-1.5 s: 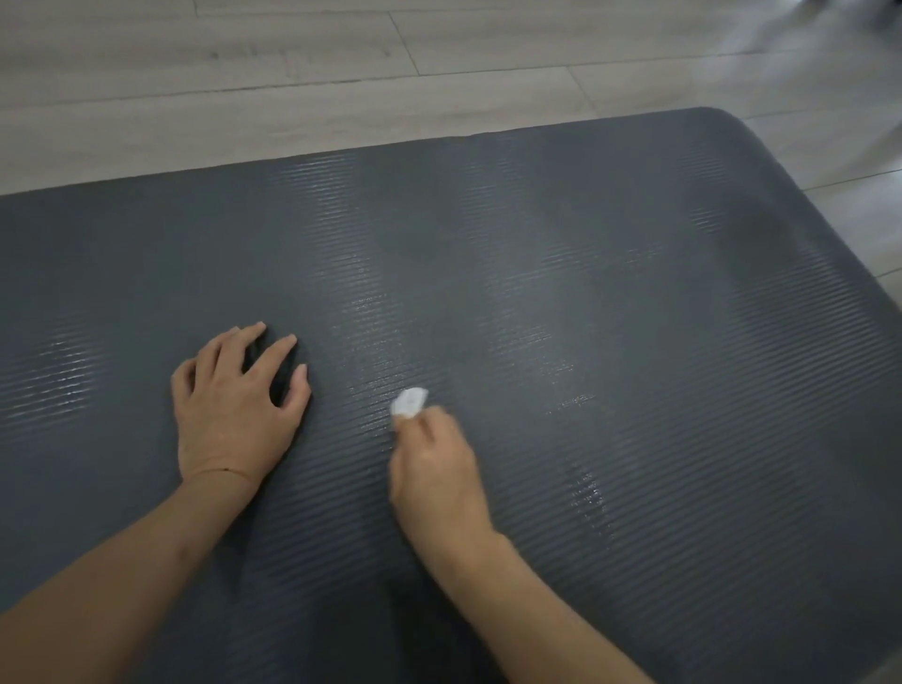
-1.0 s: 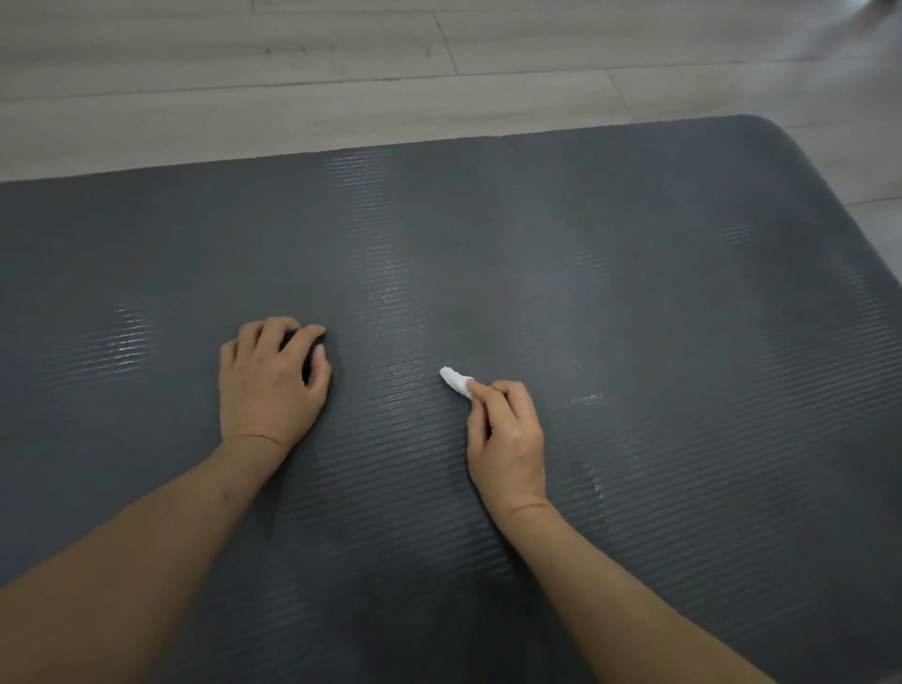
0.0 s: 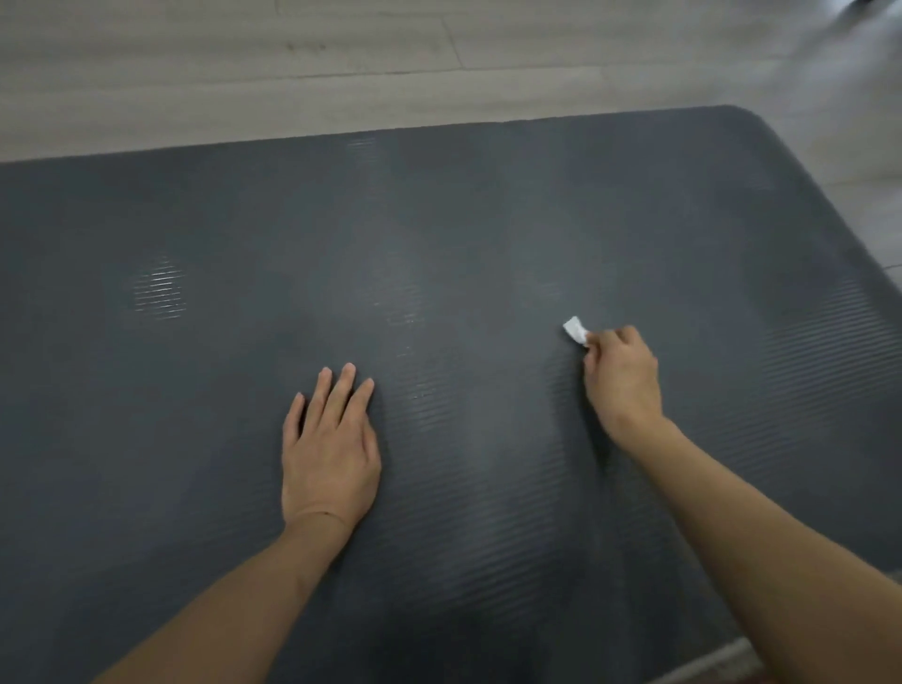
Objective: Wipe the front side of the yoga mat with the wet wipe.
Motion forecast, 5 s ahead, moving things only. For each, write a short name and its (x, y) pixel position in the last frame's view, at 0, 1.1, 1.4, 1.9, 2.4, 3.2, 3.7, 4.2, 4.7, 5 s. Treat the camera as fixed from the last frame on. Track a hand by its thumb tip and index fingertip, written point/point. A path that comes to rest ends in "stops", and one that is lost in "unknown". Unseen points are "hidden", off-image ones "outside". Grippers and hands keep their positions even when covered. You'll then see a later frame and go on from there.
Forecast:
crumpled white wet wipe: (578, 331) (562, 329) (528, 315) (554, 330) (561, 357) (445, 409) (431, 426) (441, 440) (421, 416) (603, 364)
left hand: (359, 419)/(361, 383) (354, 416)/(345, 377) (355, 416)/(344, 378) (354, 416)/(345, 377) (356, 416)/(347, 376) (355, 415)/(346, 375) (356, 417)/(346, 375) (364, 422)/(363, 387) (386, 500)/(356, 449) (438, 547)/(364, 443)
right hand: (598, 352)/(597, 351) (552, 360)/(552, 341) (557, 336)/(553, 337) (581, 358)/(578, 356) (585, 380)/(580, 378) (454, 441)/(449, 434) (447, 463)/(443, 452) (452, 473)/(447, 468) (430, 455)/(426, 442) (625, 388)/(623, 389)

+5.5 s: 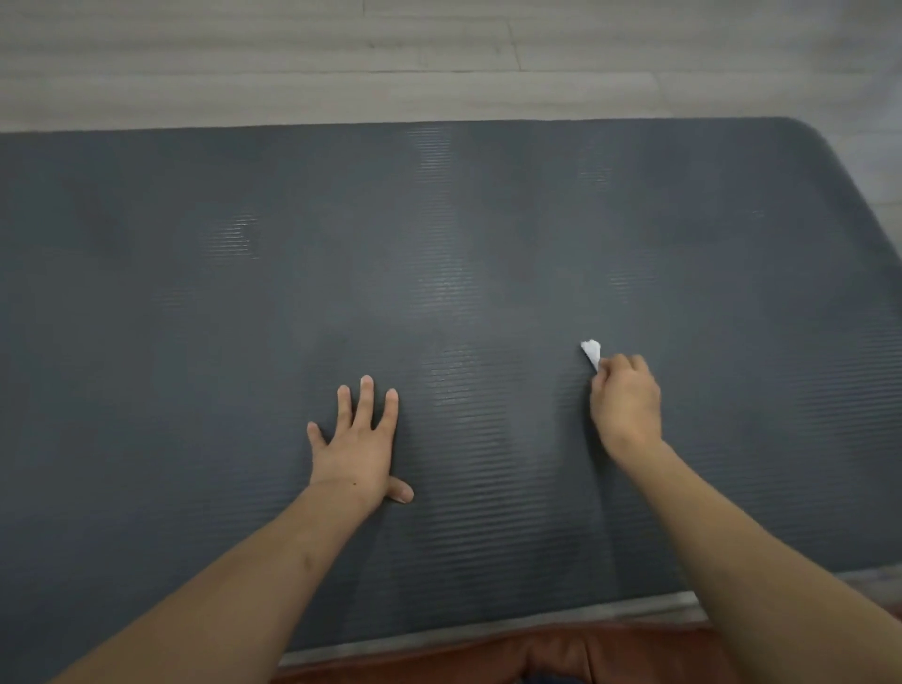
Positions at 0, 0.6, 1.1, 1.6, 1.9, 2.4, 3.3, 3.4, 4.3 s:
crumpled white wet wipe: (592, 353) (599, 373) (623, 385) (617, 389) (464, 439) (422, 429) (438, 453) (435, 454) (413, 490)
left hand: (407, 493)/(387, 385) (406, 492)/(387, 386) (408, 491)/(387, 386) (409, 488)/(385, 385) (390, 513)/(373, 402) (385, 516)/(371, 404) (384, 515)/(353, 404) stops
right hand: (613, 379)/(613, 382) (598, 402)/(594, 398) (624, 417)/(624, 411) (627, 419)/(629, 419) (495, 455)/(488, 451) (444, 457)/(442, 452) (460, 476)/(456, 473) (467, 452)/(464, 450) (437, 490)/(442, 489)

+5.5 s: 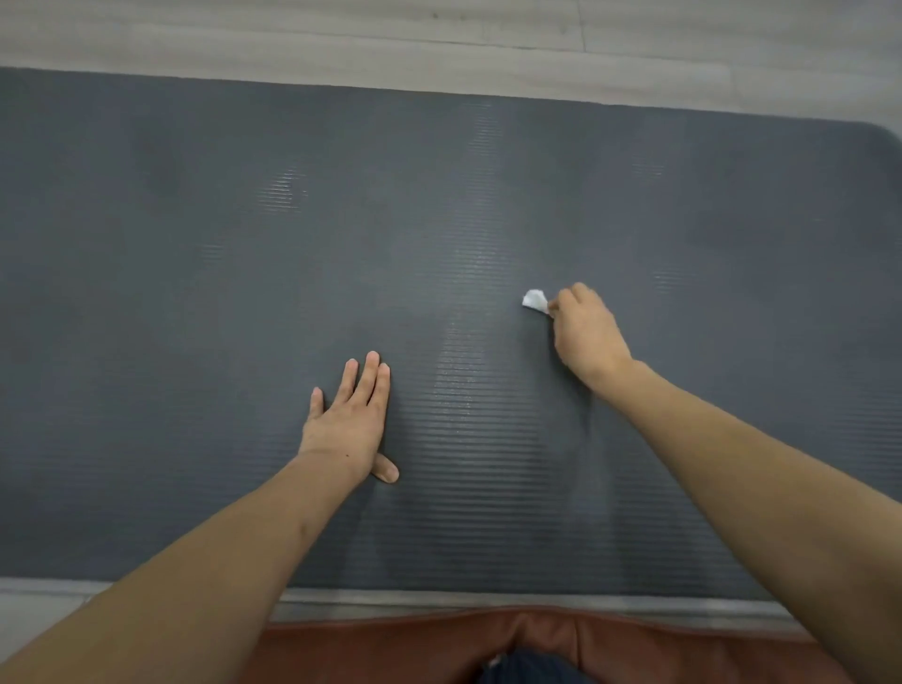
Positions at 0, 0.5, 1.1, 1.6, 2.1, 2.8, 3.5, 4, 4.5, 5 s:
crumpled white wet wipe: (536, 300) (587, 377) (617, 403) (649, 419) (640, 431) (463, 397) (501, 389) (573, 402) (546, 392) (422, 415)
left hand: (389, 476)/(376, 362) (395, 474)/(377, 364) (385, 484)/(382, 366) (386, 481)/(382, 364) (371, 504)/(382, 386) stops
right hand: (564, 316)/(555, 316) (611, 401)/(606, 401) (630, 434)/(634, 432) (660, 448)/(663, 450) (652, 466)/(652, 466) (462, 436)/(462, 428) (528, 417)/(523, 418) (585, 422)/(579, 412) (564, 418)/(561, 414) (429, 442)/(429, 445)

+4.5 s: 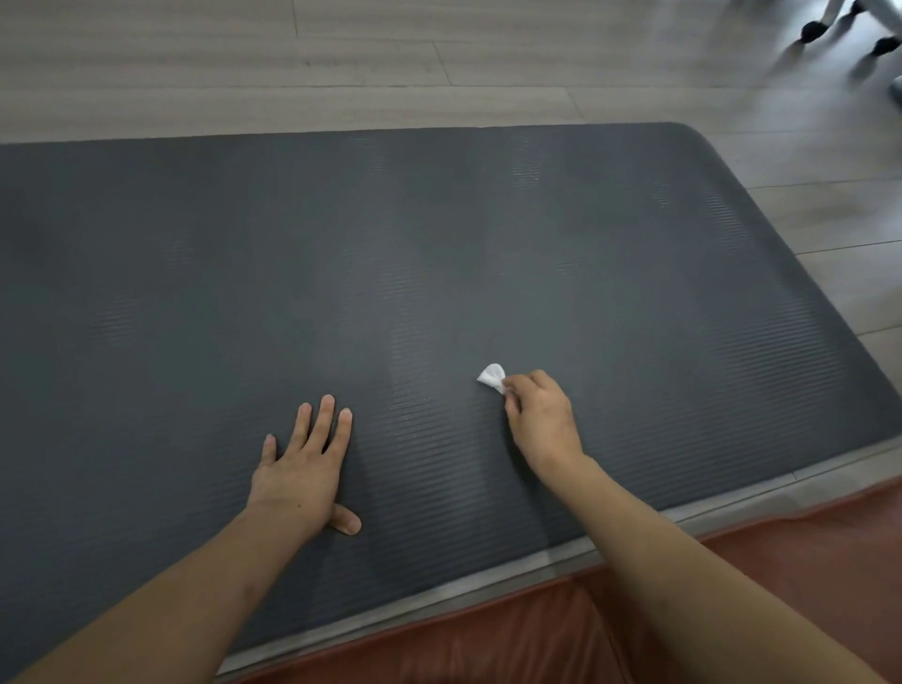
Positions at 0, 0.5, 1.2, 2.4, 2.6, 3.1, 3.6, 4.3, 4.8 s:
crumpled white wet wipe: (493, 377) (389, 424) (522, 395) (475, 410) (471, 409) (422, 414) (459, 387) (447, 402) (483, 419)
right hand: (514, 395)/(510, 393) (402, 447)/(402, 450) (548, 411)/(547, 415) (477, 428)/(482, 421) (477, 431)/(480, 430) (429, 444)/(429, 438) (447, 412)/(453, 407) (457, 436)/(458, 430) (480, 445)/(484, 424)

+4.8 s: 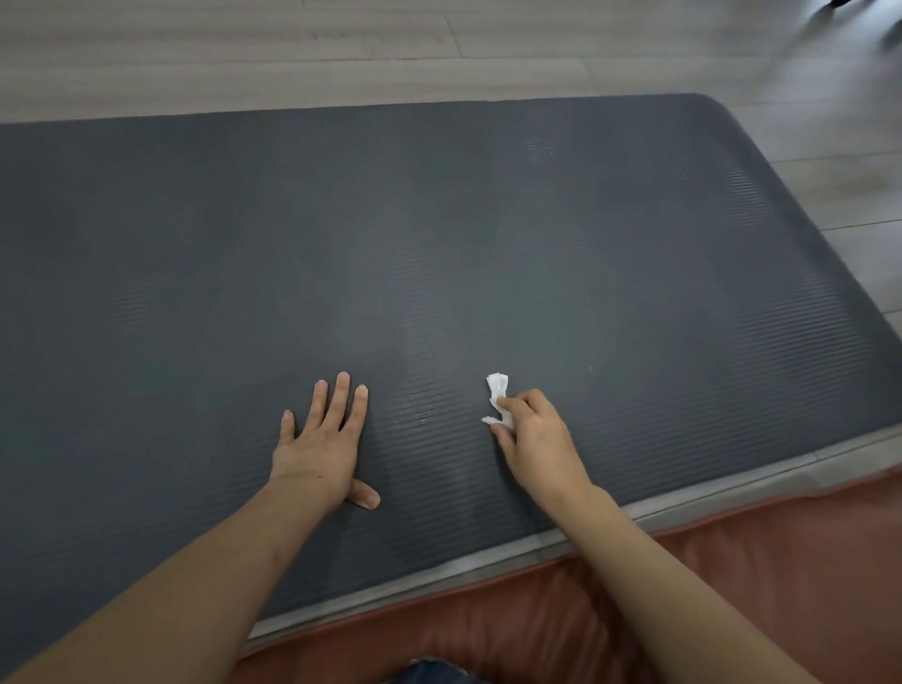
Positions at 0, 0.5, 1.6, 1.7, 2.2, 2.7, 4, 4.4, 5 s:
crumpled white wet wipe: (499, 396) (414, 391) (407, 423) (530, 376) (554, 377) (545, 397) (436, 444) (485, 400) (396, 424)
left hand: (373, 502)/(356, 384) (371, 502)/(354, 384) (378, 491)/(354, 385) (382, 488)/(357, 395) (379, 516)/(361, 405) (370, 521)/(360, 406) stops
right hand: (496, 423)/(500, 402) (434, 410)/(437, 423) (437, 439)/(436, 439) (554, 393)/(554, 395) (575, 393)/(579, 398) (568, 413)/(570, 414) (457, 474)/(452, 470) (501, 426)/(495, 420) (422, 434)/(421, 438)

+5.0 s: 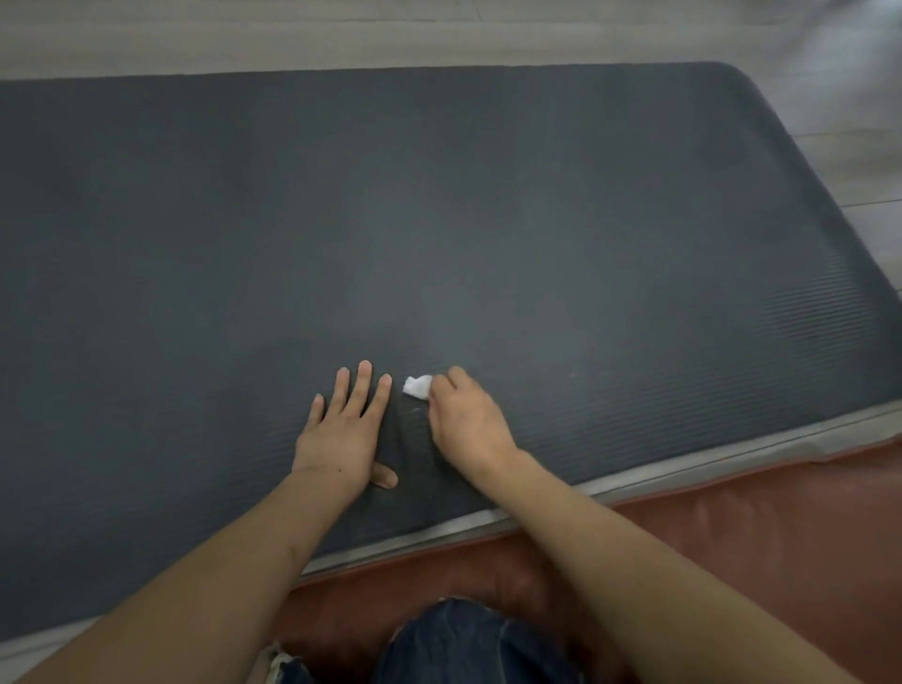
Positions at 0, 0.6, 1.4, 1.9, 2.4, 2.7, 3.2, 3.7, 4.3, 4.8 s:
crumpled white wet wipe: (419, 386) (570, 366) (436, 451) (465, 460) (523, 433) (587, 412) (434, 367) (398, 308) (369, 237) (322, 120)
left hand: (392, 475)/(380, 369) (392, 474)/(381, 368) (391, 492)/(389, 397) (392, 488)/(389, 397) (394, 484)/(386, 399) (377, 480)/(357, 396) (358, 451)/(350, 398) (330, 397)/(328, 378) (285, 258)/(282, 242) (209, 143)/(209, 128)
right hand: (445, 396)/(443, 400) (591, 384)/(592, 383) (468, 481)/(455, 465) (494, 492)/(478, 466) (532, 463)/(525, 440) (611, 439)/(606, 420) (465, 364)/(460, 367) (422, 307)/(420, 309) (390, 232)/(388, 235) (345, 121)/(341, 123)

